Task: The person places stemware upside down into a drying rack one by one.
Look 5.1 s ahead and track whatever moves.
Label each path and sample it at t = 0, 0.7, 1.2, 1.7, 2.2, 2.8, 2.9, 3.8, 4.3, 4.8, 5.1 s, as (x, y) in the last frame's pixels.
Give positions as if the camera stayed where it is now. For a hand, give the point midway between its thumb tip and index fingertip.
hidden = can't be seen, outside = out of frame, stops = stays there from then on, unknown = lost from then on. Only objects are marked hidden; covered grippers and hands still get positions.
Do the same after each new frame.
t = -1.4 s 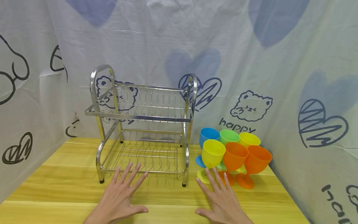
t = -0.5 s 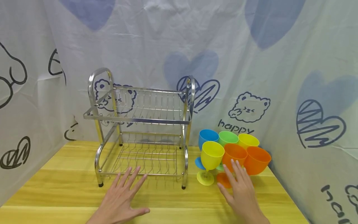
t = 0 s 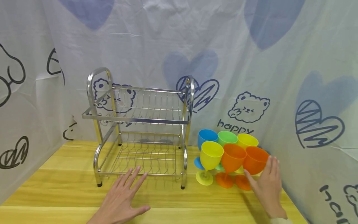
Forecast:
orange plastic goblet: (253, 164) (253, 164) (259, 166) (265, 168) (250, 168) (233, 172) (230, 173) (207, 181) (201, 184) (202, 184) (200, 175)
left hand: (150, 184) (152, 180) (148, 174) (147, 169) (152, 166) (159, 164) (160, 164) (186, 171) (190, 176) (189, 177) (183, 170)
right hand: (251, 159) (252, 162) (255, 163) (262, 165) (248, 164) (232, 169) (228, 170) (204, 178) (196, 181) (197, 181) (206, 179)

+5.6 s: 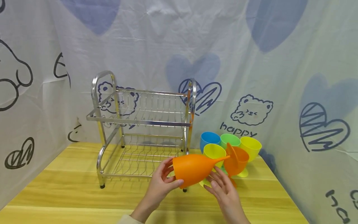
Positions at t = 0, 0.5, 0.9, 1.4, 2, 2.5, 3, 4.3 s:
orange plastic goblet: (199, 169) (202, 169) (203, 169) (209, 169) (212, 169) (208, 161) (200, 143) (150, 93)
left hand: (179, 164) (183, 165) (182, 163) (155, 138) (97, 101) (100, 105) (101, 107) (101, 108)
right hand: (209, 168) (206, 162) (206, 163) (212, 164) (214, 164) (210, 157) (203, 140) (157, 92)

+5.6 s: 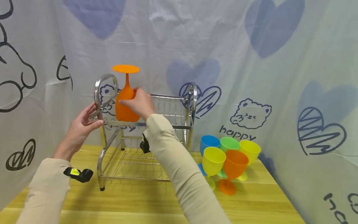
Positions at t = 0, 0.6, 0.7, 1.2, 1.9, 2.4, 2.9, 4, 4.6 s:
orange plastic goblet: (128, 101) (120, 102) (120, 103) stops
left hand: (102, 112) (103, 112) (103, 112) (102, 112) (99, 131) (117, 146) (138, 159) (154, 163) (158, 167)
right hand: (127, 98) (121, 102) (121, 103) (127, 102) (146, 98) (199, 115) (236, 143) (234, 162) (235, 164)

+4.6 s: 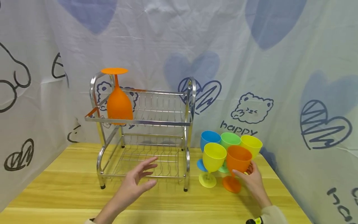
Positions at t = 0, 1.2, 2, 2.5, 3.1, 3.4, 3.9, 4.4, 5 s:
orange plastic goblet: (237, 164) (226, 172) (207, 184) (207, 184) (198, 168) (196, 165) (201, 167) (201, 168) (207, 169)
left hand: (157, 165) (176, 166) (195, 174) (194, 175) (179, 160) (175, 158) (179, 160) (180, 160) (166, 151)
right hand: (237, 161) (222, 168) (201, 178) (200, 179) (204, 175) (206, 165) (208, 156) (205, 159) (210, 159)

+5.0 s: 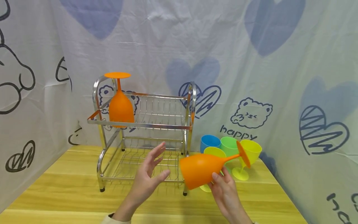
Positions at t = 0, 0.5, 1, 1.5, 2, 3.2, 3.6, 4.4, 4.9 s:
orange plastic goblet: (206, 169) (211, 167) (212, 165) (212, 153) (203, 130) (158, 101) (149, 101) (146, 107) (146, 107)
left hand: (166, 154) (122, 123) (94, 108) (99, 109) (102, 109) stops
right hand: (210, 162) (215, 160) (216, 159) (217, 147) (209, 126) (164, 99) (151, 96) (146, 102) (146, 103)

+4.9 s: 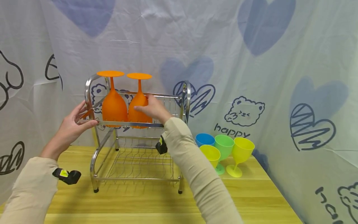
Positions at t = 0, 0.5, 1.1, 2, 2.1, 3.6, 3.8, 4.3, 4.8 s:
yellow plastic goblet: (211, 158) (211, 158) (211, 158) (211, 158) (211, 158) (208, 161) (209, 162) (209, 163) (203, 169)
left hand: (94, 110) (93, 110) (88, 111) (87, 128) (89, 129) (136, 160) (139, 162) (150, 162) (168, 165)
right hand: (140, 102) (142, 97) (171, 98) (216, 133) (216, 135) (207, 160) (207, 161) (207, 161) (201, 166)

